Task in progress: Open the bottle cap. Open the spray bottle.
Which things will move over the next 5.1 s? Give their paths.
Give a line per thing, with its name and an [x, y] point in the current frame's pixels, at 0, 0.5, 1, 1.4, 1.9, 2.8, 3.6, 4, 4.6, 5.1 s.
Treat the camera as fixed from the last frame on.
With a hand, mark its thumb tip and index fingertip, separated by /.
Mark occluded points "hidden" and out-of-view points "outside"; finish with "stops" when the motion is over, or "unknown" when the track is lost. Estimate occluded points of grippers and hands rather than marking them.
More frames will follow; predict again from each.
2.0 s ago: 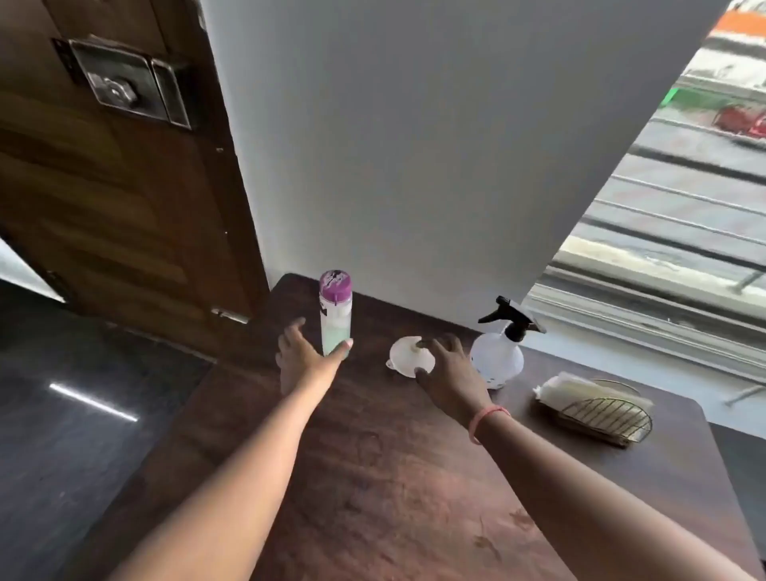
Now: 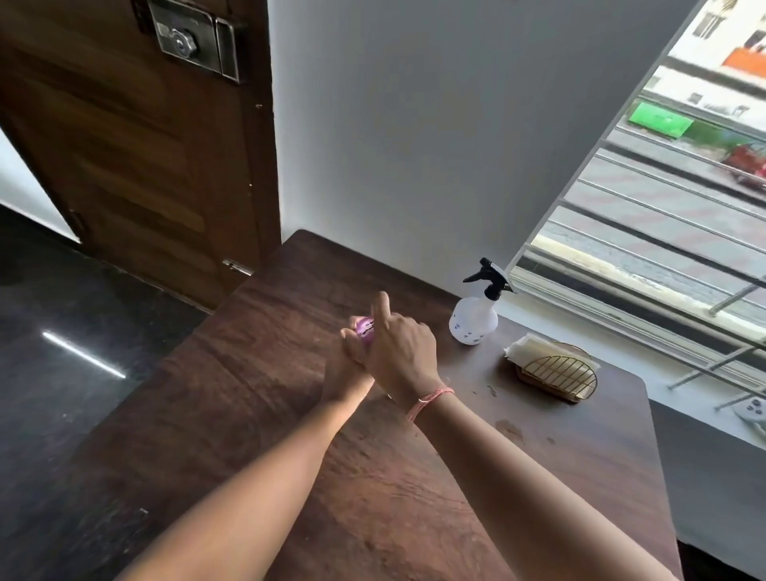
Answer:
tall clear plastic bottle: hidden [356, 379] [360, 377] [360, 374] [358, 371] [359, 363] stops
purple bottle cap: [365, 327] [365, 337] [367, 334] [369, 326] [376, 327] [394, 442] stops
translucent white spray bottle body: [473, 320] [473, 320] [473, 320] [473, 320] [473, 320] [473, 320] [473, 320] [471, 337] [499, 407] [495, 448]
black spray trigger head with tube: [491, 278] [491, 278] [491, 278] [491, 278] [491, 278] [491, 278] [491, 278] [503, 283] [543, 331] [546, 364]
right hand: [345, 328]/[378, 309] [361, 351]/[359, 317] [342, 355]/[378, 320] [340, 329]/[383, 324] [372, 347]/[363, 314] [382, 416]/[392, 395] [483, 290]/[484, 275] [500, 304]/[488, 295] [519, 352]/[522, 335] [534, 401]/[542, 331]

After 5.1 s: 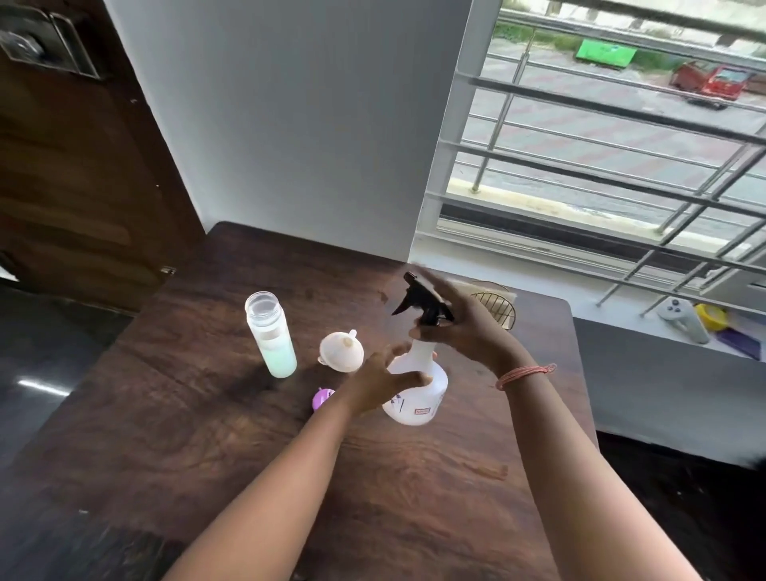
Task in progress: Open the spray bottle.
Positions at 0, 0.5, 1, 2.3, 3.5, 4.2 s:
translucent white spray bottle body: [415, 388] [413, 382] [408, 375] [414, 366] [409, 373] [402, 375]
black spray trigger head with tube: [424, 298] [411, 296] [420, 280] [525, 218] [503, 376] [509, 386]
left hand: [436, 375]/[428, 353] [426, 367]/[411, 343] [423, 362]/[410, 340] [428, 365]/[401, 341] [424, 374]/[398, 347] [424, 341]/[399, 301]
right hand: [417, 334]/[412, 268] [410, 326]/[436, 281] [408, 303]/[432, 262] [495, 247]/[492, 194] [477, 364]/[468, 370] [455, 338]/[475, 347]

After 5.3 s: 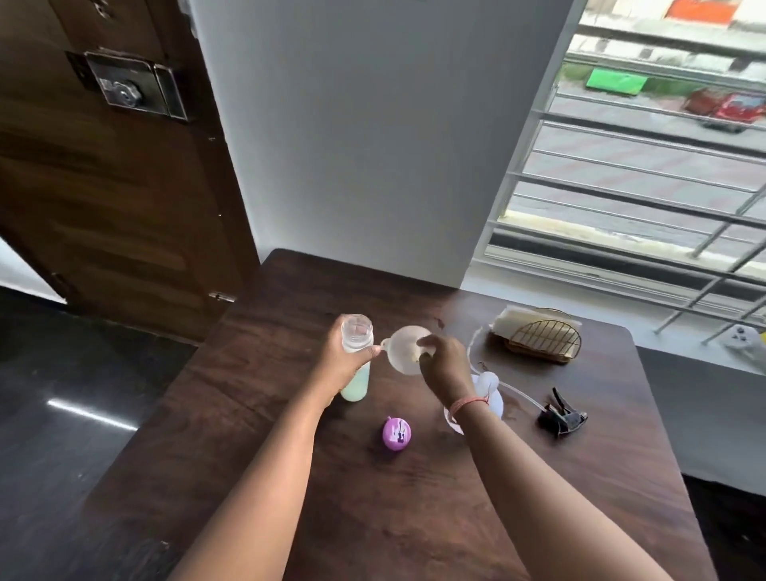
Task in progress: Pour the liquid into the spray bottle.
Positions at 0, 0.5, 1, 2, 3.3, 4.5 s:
tall clear plastic bottle: [356, 357] [417, 354] [415, 355] [416, 350] [409, 334] [414, 324]
white plastic funnel: [409, 350] [526, 337] [501, 357] stops
left hand: [378, 352]/[367, 330] [438, 350]/[433, 324] [436, 352]/[426, 327] [433, 371]/[423, 343] [420, 342]/[450, 320] [426, 335]/[459, 311]
right hand: [429, 356]/[419, 344] [543, 349]/[533, 340] [524, 365]/[506, 359] [471, 398]/[485, 383] [475, 388]/[485, 383] [473, 388]/[486, 382]

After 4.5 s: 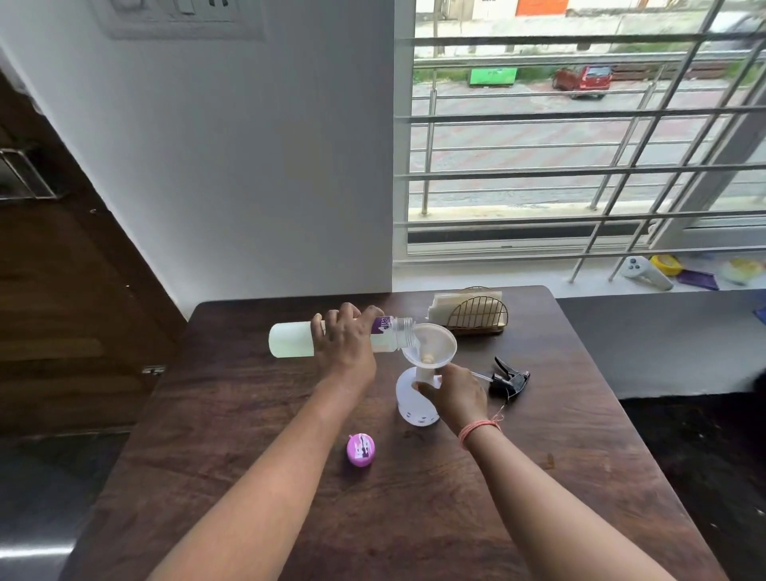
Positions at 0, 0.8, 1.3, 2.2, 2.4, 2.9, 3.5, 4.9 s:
tall clear plastic bottle: [341, 337] [342, 333] [343, 331] [345, 329] [345, 329] [348, 329] [348, 327] [349, 323]
left hand: [354, 344]/[379, 312] [355, 342]/[379, 308] [357, 341]/[380, 305] [361, 339]/[382, 304] [362, 339]/[382, 305] [362, 340]/[384, 306] [362, 337]/[385, 304] [358, 333]/[387, 299]

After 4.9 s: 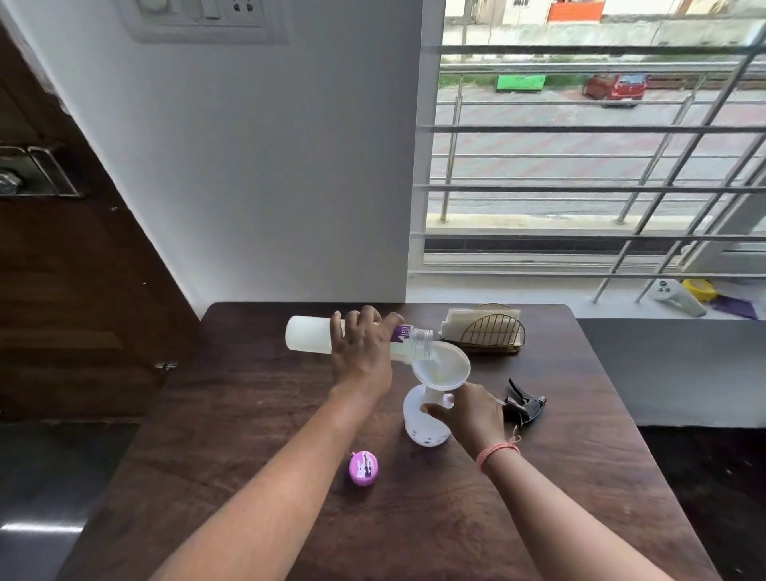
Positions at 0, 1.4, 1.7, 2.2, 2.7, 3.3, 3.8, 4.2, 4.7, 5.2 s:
left hand: [367, 350]/[399, 316] [364, 343]/[394, 311] [363, 341]/[394, 309] [365, 339]/[394, 308] [363, 334]/[392, 310] [360, 335]/[391, 309] [367, 356]/[385, 320] [366, 355]/[386, 323] [364, 352]/[388, 318] [363, 345]/[394, 313]
right hand: [422, 402]/[442, 393] [422, 398]/[439, 389] [421, 397]/[439, 390] [421, 397]/[439, 388] [420, 394]/[438, 384] [421, 394]/[438, 383] [419, 392]/[436, 379] [418, 386]/[435, 357] [423, 385]/[436, 354] [424, 382]/[438, 352]

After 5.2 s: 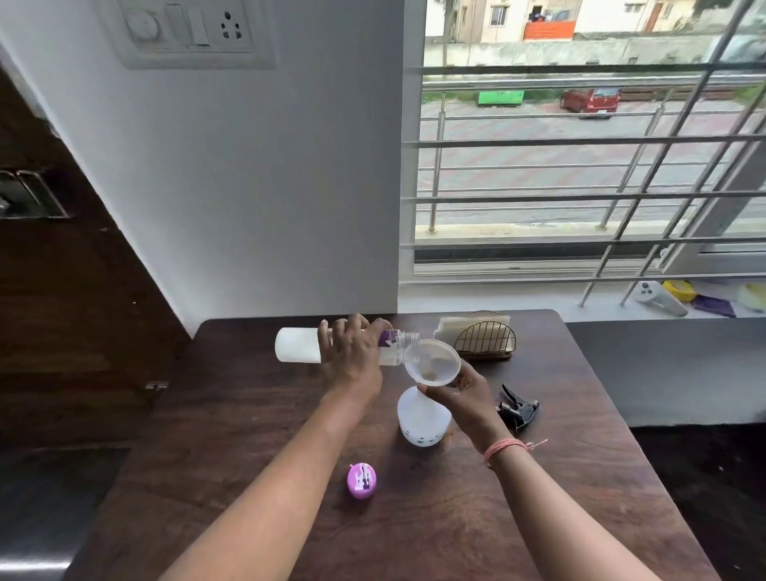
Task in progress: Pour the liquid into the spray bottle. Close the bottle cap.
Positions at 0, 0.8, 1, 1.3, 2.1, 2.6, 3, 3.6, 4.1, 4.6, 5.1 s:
tall clear plastic bottle: [347, 346] [348, 339] [350, 337] [350, 334] [350, 330] [359, 320] [349, 330] [315, 388] [331, 384] [316, 396] [312, 402]
purple bottle cap: [361, 480] [361, 480] [361, 480] [361, 480] [361, 480] [361, 480] [361, 480] [361, 480] [361, 480] [358, 489] [312, 374]
left hand: [357, 356]/[387, 323] [361, 344]/[390, 316] [363, 343]/[392, 319] [366, 343]/[395, 317] [367, 339]/[398, 313] [379, 342]/[400, 329] [358, 347]/[389, 317] [340, 389]/[326, 374] [350, 393]/[337, 370] [337, 397]/[322, 393] [329, 406]/[312, 385]
right hand: [419, 391]/[431, 360] [420, 390]/[430, 362] [421, 390]/[430, 361] [421, 392]/[429, 361] [419, 391]/[429, 359] [420, 392]/[429, 362] [420, 392]/[429, 365] [422, 401]/[433, 380] [427, 469]/[432, 465] [362, 506]/[350, 479] [307, 389]/[302, 357]

